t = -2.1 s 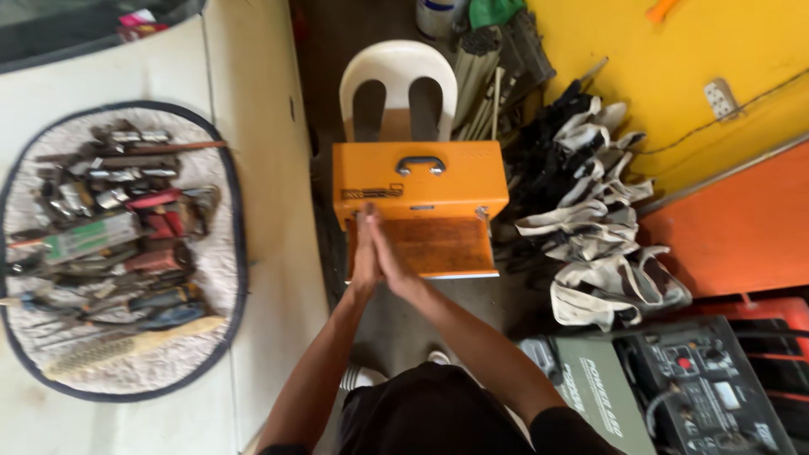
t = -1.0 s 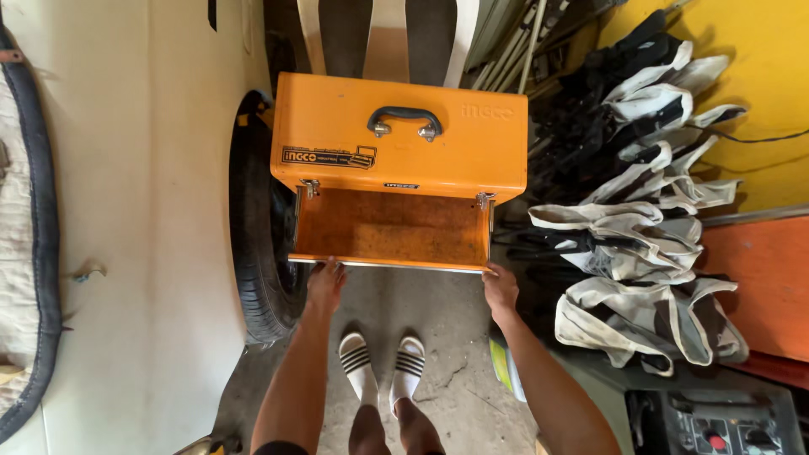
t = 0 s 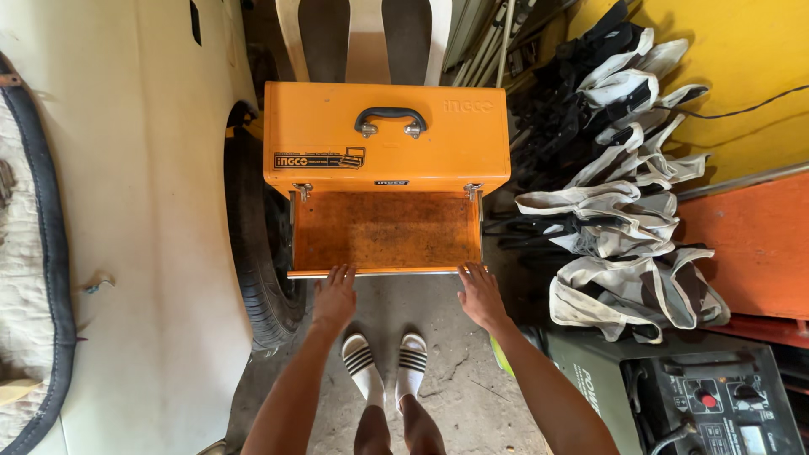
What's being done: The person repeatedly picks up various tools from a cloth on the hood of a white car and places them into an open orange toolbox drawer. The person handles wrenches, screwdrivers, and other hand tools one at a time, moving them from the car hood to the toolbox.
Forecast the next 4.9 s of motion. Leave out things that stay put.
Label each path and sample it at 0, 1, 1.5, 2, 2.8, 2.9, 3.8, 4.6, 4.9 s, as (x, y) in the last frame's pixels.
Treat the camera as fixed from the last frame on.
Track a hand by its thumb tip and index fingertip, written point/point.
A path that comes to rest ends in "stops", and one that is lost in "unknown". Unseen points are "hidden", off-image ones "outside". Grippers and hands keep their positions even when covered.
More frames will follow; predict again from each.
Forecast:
wooden wire brush: outside outside outside outside outside outside outside (328, 288) (411, 283)
left hand: (353, 293)/(351, 266) (315, 271)/(281, 230) (106, 440)/(80, 401) outside outside outside outside (311, 344)/(314, 330) (410, 319)/(413, 319)
right hand: (460, 294)/(461, 266) (452, 277)/(469, 233) (264, 381)/(256, 315) outside outside outside outside (302, 380)/(308, 369) (410, 344)/(409, 340)

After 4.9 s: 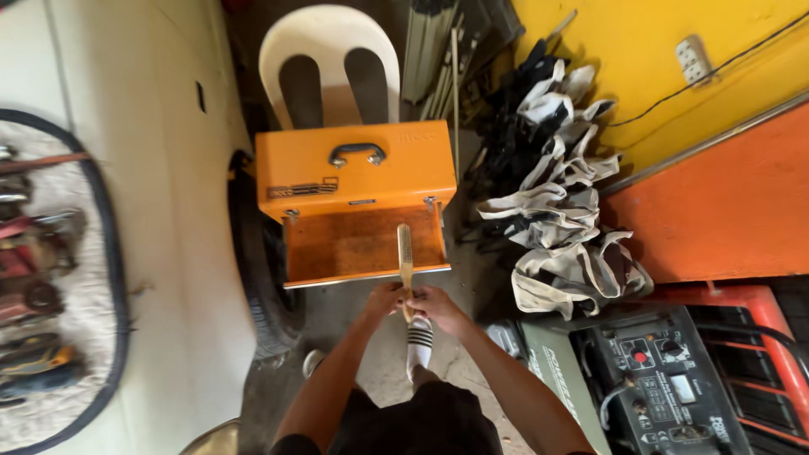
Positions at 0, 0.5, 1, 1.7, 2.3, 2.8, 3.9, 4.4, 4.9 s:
wooden wire brush: (406, 268) (407, 248) (398, 233) (401, 234) (405, 239) (405, 230) (397, 240) stops
left hand: (407, 288)/(409, 291) (361, 243)/(371, 243) (367, 241)/(362, 236) (369, 233)/(366, 233) (373, 243)/(371, 239) (369, 234)/(365, 240) (284, 272)/(283, 261) (26, 442)/(27, 431) (8, 421)/(16, 422)
right hand: (408, 303)/(408, 302) (444, 258)/(442, 252) (432, 232)/(431, 220) (428, 234)/(429, 221) (433, 235)/(437, 232) (428, 232)/(433, 224) (346, 256)/(337, 236) (145, 398)/(122, 386) (47, 443)/(11, 430)

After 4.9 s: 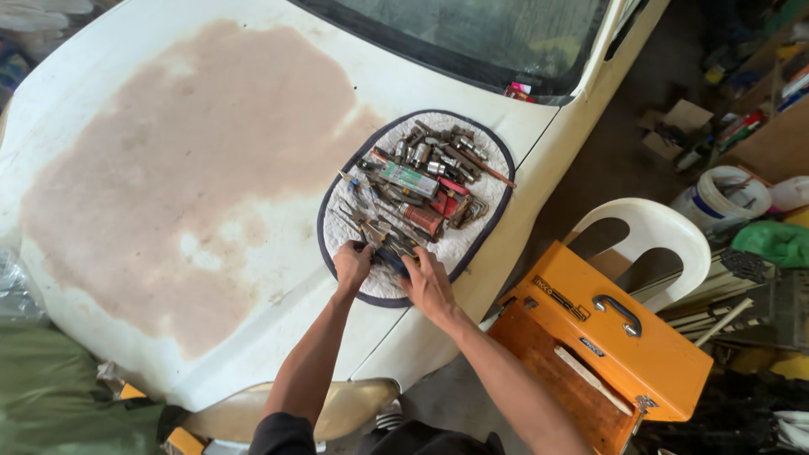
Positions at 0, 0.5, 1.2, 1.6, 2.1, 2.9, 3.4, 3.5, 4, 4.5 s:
black and orange screwdriver: (389, 243) (389, 243) (389, 244) (388, 244) (471, 262) (604, 394) (574, 390) stops
left hand: (371, 245)/(363, 247) (381, 218)/(376, 221) (369, 249)/(364, 250) (376, 250)/(361, 258) (462, 241)/(463, 245) (567, 346)/(566, 348) (544, 353)/(545, 354) (542, 350)/(541, 353) (543, 352)/(538, 351) (568, 361)/(568, 355)
right hand: (402, 279)/(405, 258) (395, 263)/(399, 245) (400, 260)/(407, 243) (403, 258)/(410, 252) (489, 286)/(486, 277) (653, 433)/(652, 426) (615, 410)/(612, 411) (613, 408)/(608, 407) (608, 411)/(604, 409) (606, 407)/(612, 403)

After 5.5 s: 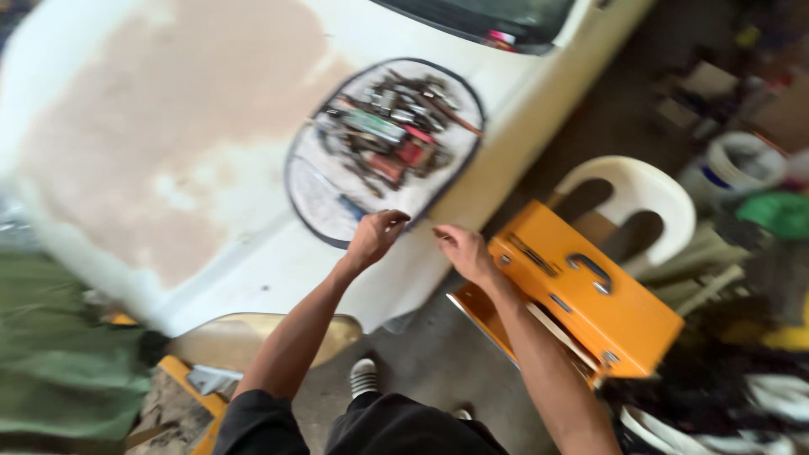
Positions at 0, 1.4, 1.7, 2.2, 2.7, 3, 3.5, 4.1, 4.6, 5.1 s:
blue-handled screwdriver: (346, 203) (488, 252) (559, 292) (587, 346) (568, 368) (559, 366) (572, 361) (580, 367) stops
left hand: (403, 224)/(405, 218) (455, 215)/(462, 218) (518, 236)/(524, 240) (547, 286)/(547, 283) (523, 327)/(523, 319) (521, 332)/(522, 323) (520, 341)/(523, 326) (527, 328)/(530, 319) (486, 252)/(490, 246) (371, 205)/(374, 197)
right hand: (440, 242)/(438, 228) (503, 283)/(509, 262) (586, 326)/(590, 310) (607, 376)/(623, 366) (595, 391)/(604, 378) (584, 385)/(591, 373) (593, 379)/(597, 370) (601, 385)/(612, 372) (553, 282)/(556, 268) (420, 236)/(417, 224)

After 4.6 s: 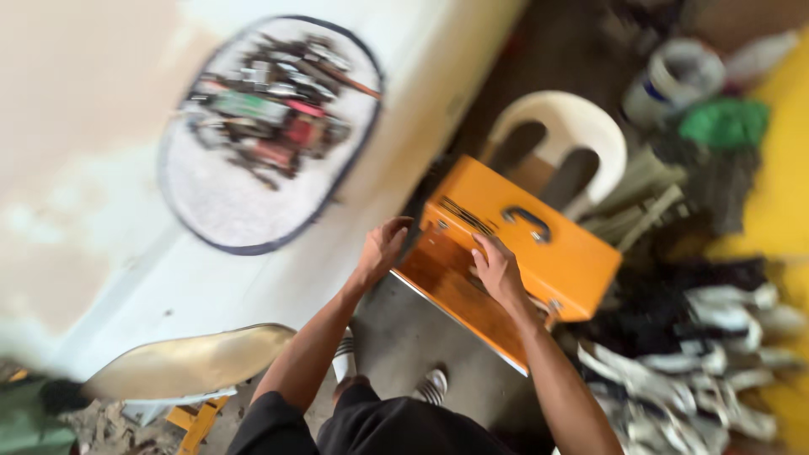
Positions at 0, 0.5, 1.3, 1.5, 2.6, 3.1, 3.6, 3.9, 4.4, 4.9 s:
small dark screwdriver: (259, 174) (259, 174) (259, 174) (250, 192) (422, 238) (519, 313) (530, 333) (525, 334) (526, 333) (534, 313)
left hand: (402, 231)/(408, 222) (265, 198)/(270, 188) (278, 206)/(282, 212) (278, 199)/(281, 218) (421, 244)/(429, 239) (513, 305)/(512, 308) (506, 316)/(505, 318) (508, 317)/(506, 319) (512, 322)/(506, 319) (519, 302)/(519, 299)
right hand: (476, 252)/(477, 236) (322, 227)/(317, 213) (289, 207)/(289, 201) (288, 211)/(286, 203) (440, 262)/(441, 253) (526, 327)/(530, 321) (545, 342)/(545, 340) (540, 340)/(541, 342) (538, 342)/(539, 340) (549, 326)/(553, 320)

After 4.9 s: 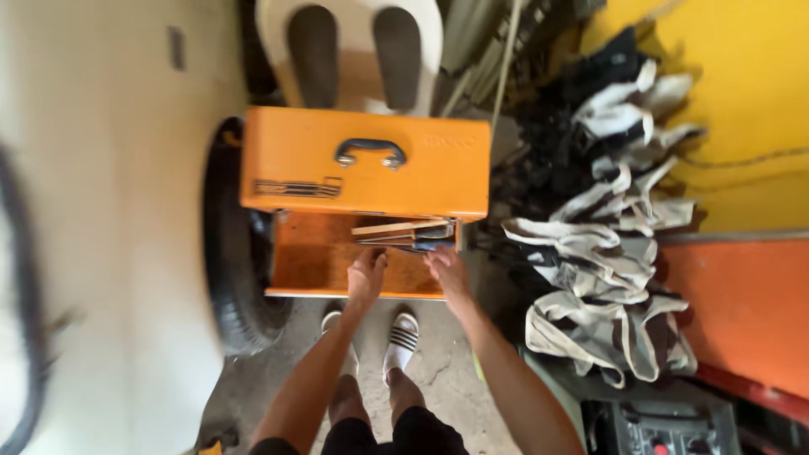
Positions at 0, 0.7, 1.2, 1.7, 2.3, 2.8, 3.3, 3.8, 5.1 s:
dark long-nose pliers: outside outside outside outside outside outside (312, 279) (405, 275) (416, 280)
left hand: (382, 255)/(382, 249) outside outside outside outside outside/(44, 303) (326, 255)/(343, 253) (386, 272)/(373, 248) (399, 285)/(403, 279)
right hand: (432, 255)/(433, 244) (84, 362)/(66, 332) outside outside outside outside/(7, 301) (320, 337)/(335, 260) (428, 304)/(430, 262) (441, 292)/(425, 268)

